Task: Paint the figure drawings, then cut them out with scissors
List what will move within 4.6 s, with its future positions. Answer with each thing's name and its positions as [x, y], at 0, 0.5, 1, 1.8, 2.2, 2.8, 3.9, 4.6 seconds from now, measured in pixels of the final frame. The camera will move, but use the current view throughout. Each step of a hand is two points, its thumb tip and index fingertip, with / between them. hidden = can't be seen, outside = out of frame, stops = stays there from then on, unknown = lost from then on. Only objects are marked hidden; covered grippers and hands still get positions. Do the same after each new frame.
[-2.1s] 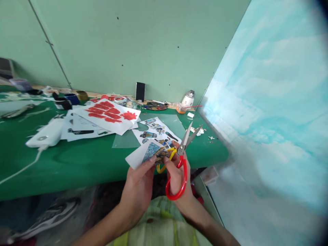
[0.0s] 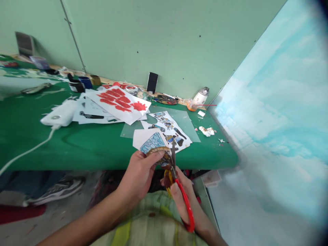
right hand: [171, 184]/[166, 184] [169, 181]/[162, 180] [168, 181]/[162, 181] [168, 181]/[160, 179] [167, 182]/[163, 182] [167, 181]/[163, 182] [168, 182]/[164, 187] [167, 182]/[163, 187]

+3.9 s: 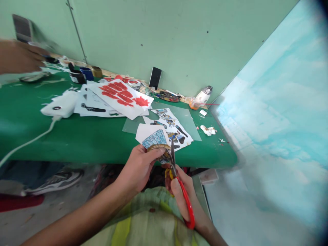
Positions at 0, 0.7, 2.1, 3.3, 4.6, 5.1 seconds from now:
right hand: [171, 178]/[167, 183] [171, 178]/[165, 182] [169, 178]/[165, 181] [174, 178]/[163, 176] [182, 178]/[168, 186] [181, 176]/[169, 188]

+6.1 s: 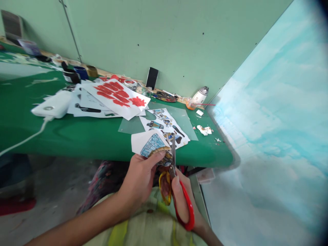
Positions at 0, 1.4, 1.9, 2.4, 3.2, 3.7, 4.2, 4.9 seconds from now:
left hand: [167, 149]/[167, 144] [165, 149]/[165, 147] [164, 149]/[164, 148] [164, 149]/[163, 148] [164, 149]/[162, 147] [164, 149]/[162, 150] [165, 149]/[163, 148] [164, 149]/[163, 146]

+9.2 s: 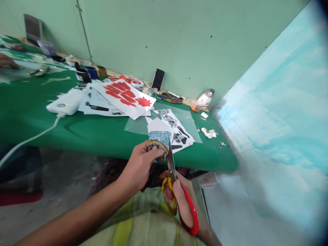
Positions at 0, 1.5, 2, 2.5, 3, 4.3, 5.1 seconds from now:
left hand: [166, 150]/[164, 150] [169, 148]/[168, 149] [169, 150]/[169, 152] [170, 151]/[169, 156] [169, 152]/[165, 155] [168, 154]/[162, 157] [169, 154]/[162, 156]
right hand: [173, 180]/[166, 189] [170, 181]/[161, 182] stops

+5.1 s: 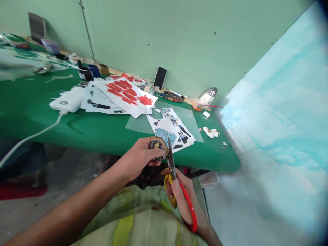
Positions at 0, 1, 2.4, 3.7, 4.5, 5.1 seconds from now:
paper piece with blue and gold figure: [162, 139] [162, 140] [162, 140] [159, 143] stops
left hand: [169, 152]/[163, 155] [169, 152]/[163, 156] [170, 151]/[164, 155] [168, 147]/[166, 144] stops

